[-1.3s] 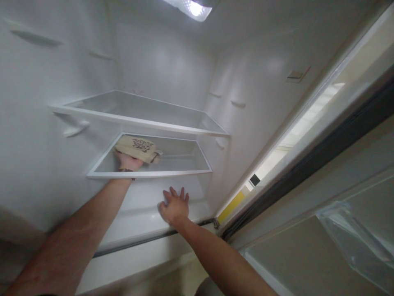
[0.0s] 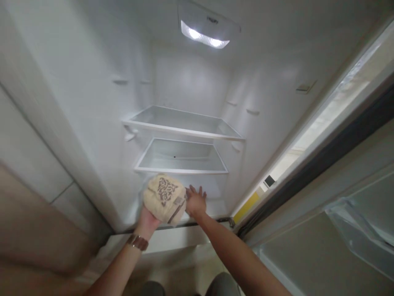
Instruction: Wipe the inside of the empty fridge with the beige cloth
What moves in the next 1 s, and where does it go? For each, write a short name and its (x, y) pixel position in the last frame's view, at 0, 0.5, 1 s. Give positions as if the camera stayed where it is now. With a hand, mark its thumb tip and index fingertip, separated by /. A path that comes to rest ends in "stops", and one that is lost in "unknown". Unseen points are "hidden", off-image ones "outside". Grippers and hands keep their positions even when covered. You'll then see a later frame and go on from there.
beige cloth with brown pattern: (165, 198) (156, 270) (189, 227)
left hand: (153, 193)/(159, 184) (137, 251)/(159, 239) (172, 190)/(177, 187)
right hand: (184, 198)/(185, 188) (180, 204)/(171, 210) (206, 215)/(201, 195)

